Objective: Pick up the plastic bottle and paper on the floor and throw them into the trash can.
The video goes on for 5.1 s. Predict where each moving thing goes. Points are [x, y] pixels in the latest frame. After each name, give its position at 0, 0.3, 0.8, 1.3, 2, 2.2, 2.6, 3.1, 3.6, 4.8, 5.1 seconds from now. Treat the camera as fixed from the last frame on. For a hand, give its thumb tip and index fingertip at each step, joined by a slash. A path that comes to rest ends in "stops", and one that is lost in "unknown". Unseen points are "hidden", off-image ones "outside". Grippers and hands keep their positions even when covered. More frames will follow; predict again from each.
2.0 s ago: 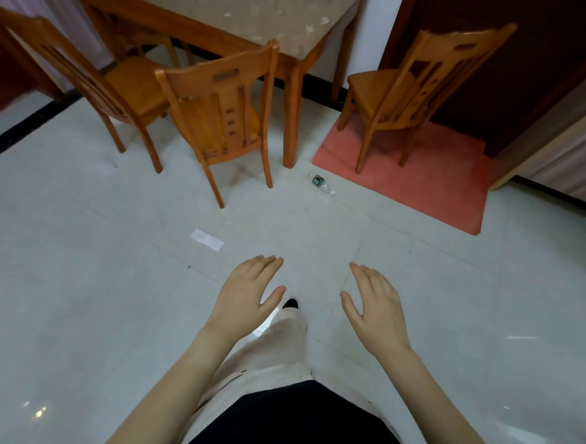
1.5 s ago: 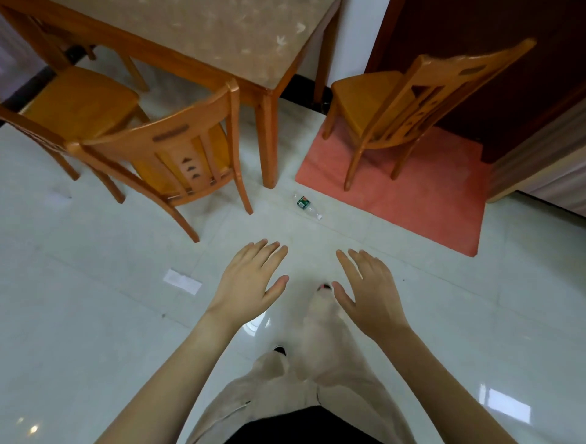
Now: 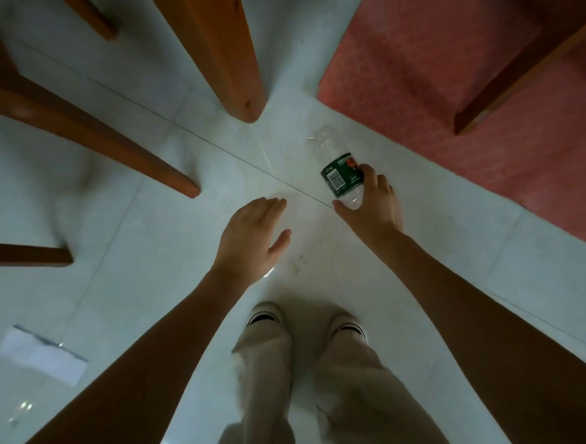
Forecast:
clear plastic bottle with green label: [340, 170] [489, 171] hidden hidden hidden outside [9, 354] [29, 335] outside hidden hidden
folded white paper: [44, 356] [44, 356] [44, 356] [44, 356] [44, 356] [44, 356] [44, 356] [36, 357] outside hidden hidden
left hand: [288, 234]/[278, 207] outside/[285, 254] unknown
right hand: [336, 202]/[361, 166] [476, 300]/[582, 157] unknown

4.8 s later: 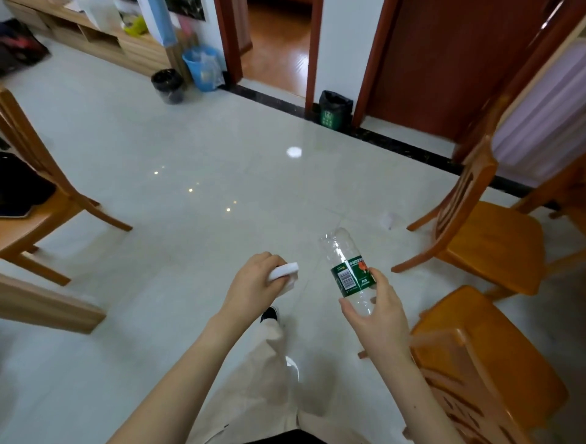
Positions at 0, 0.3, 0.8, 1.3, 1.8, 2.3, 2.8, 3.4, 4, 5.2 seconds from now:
clear plastic bottle with green label: [350, 272] [329, 180] [337, 100] [349, 43] [347, 20] [350, 44] [343, 90] [344, 95] [335, 98] [331, 102]
folded white paper: [285, 274] [277, 186] [295, 104] [312, 41] [315, 12] [329, 40] [330, 91] [332, 98] hidden hidden
left hand: [279, 275]/[284, 279] [274, 188]/[276, 191] [294, 105]/[294, 105] [311, 42]/[310, 42] [315, 12]/[314, 12] [328, 40]/[329, 41] [328, 91]/[329, 91] [330, 99]/[332, 97] [323, 100]/[323, 95] [323, 100]/[323, 96]
right hand: [342, 300]/[369, 269] [322, 200]/[342, 178] [330, 111]/[346, 98] [344, 50]/[356, 42] [341, 23]/[353, 19] [345, 45]/[355, 44] [339, 92]/[346, 89] [339, 97]/[347, 95] [334, 101]/[340, 97] [331, 103]/[335, 99]

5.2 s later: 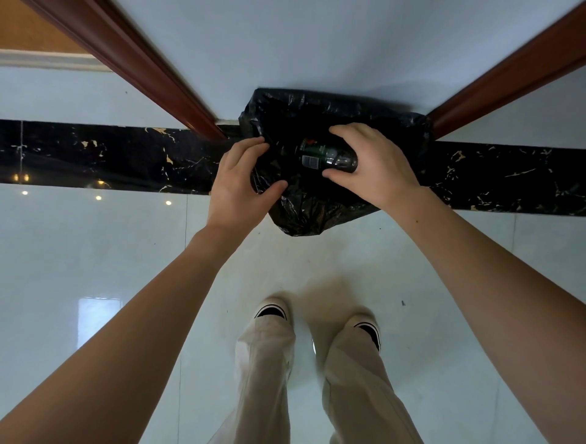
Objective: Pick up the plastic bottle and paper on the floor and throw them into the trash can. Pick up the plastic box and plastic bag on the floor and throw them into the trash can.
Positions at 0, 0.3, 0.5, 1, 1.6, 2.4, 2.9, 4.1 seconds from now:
clear plastic bottle with green label: [320, 156] [362, 157] [362, 157] [362, 157] hidden hidden hidden hidden
left hand: [284, 182]/[267, 147] [284, 170]/[268, 115] unknown
right hand: [326, 172]/[333, 129] [385, 157]/[408, 106] unknown

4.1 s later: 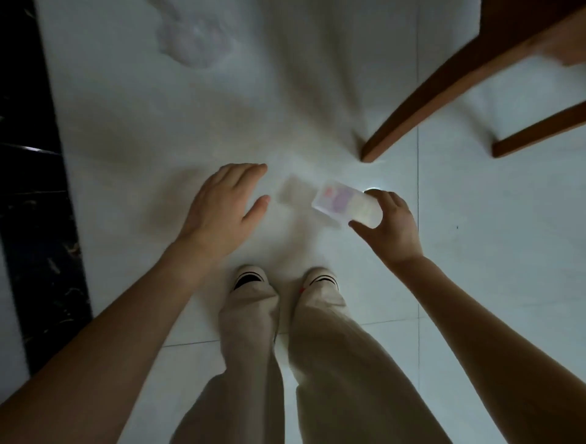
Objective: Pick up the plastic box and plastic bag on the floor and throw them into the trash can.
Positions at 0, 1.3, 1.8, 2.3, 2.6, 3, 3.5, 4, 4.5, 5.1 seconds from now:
small translucent plastic box: [347, 204] [273, 35] outside hidden hidden hidden hidden hidden hidden outside
crumpled white plastic bag: [194, 38] [207, 27] outside hidden hidden hidden hidden hidden hidden outside
left hand: [265, 194]/[260, 169] [204, 59]/[204, 1] [160, 2]/outside unknown
right hand: [352, 223]/[368, 195] [266, 44]/[287, 17] outside unknown

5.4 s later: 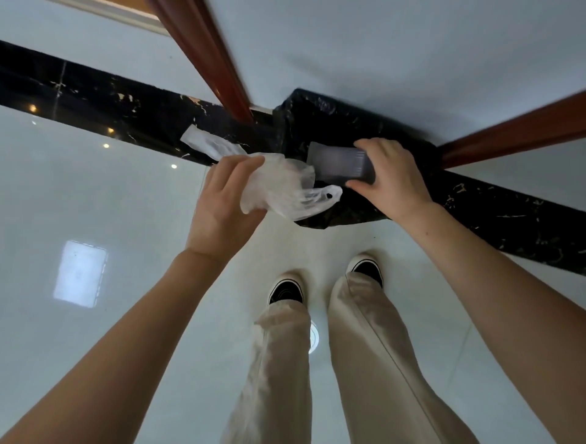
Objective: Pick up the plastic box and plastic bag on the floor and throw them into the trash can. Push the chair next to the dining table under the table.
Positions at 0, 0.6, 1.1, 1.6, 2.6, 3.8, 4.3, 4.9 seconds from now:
small translucent plastic box: [341, 164] [357, 168] hidden hidden hidden hidden hidden hidden
crumpled white plastic bag: [277, 184] [309, 173] [355, 165] [355, 164] hidden hidden hidden hidden
left hand: [263, 201]/[258, 162] [290, 189]/[289, 149] [346, 185]/[346, 155] [327, 168]/[344, 159] unknown
right hand: [350, 185]/[359, 147] [377, 177]/[379, 161] [414, 188]/[438, 152] [403, 195]/[432, 156] unknown

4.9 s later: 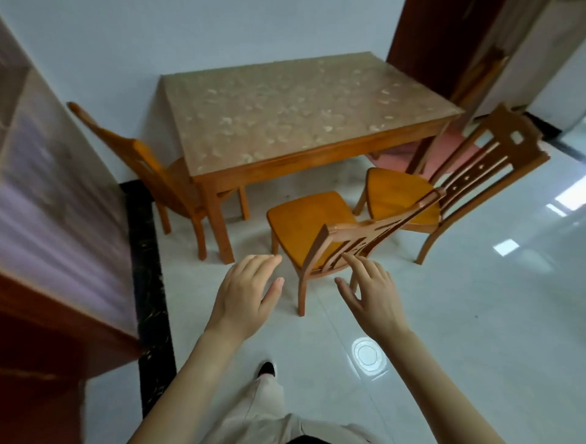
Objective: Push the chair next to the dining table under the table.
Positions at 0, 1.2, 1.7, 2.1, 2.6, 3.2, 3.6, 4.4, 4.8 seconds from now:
wooden dining chair: [328, 240] [339, 231] [338, 231] [337, 229] [329, 218] [318, 195] [312, 183] [302, 177] [303, 181]
left hand: [281, 275]/[280, 260] [338, 234]/[339, 221] [341, 232]/[333, 218] [338, 229]/[330, 216] [320, 210]/[316, 198] [305, 180]/[302, 170] [297, 164]/[295, 155] [284, 148]/[281, 141] [286, 150]/[282, 144]
right hand: [337, 277]/[345, 257] [371, 222]/[375, 219] [372, 217]/[378, 216] [368, 215]/[373, 213] [351, 201]/[358, 198] [334, 170]/[342, 174] [325, 154]/[332, 157] [309, 137]/[317, 144] [312, 143]/[318, 146]

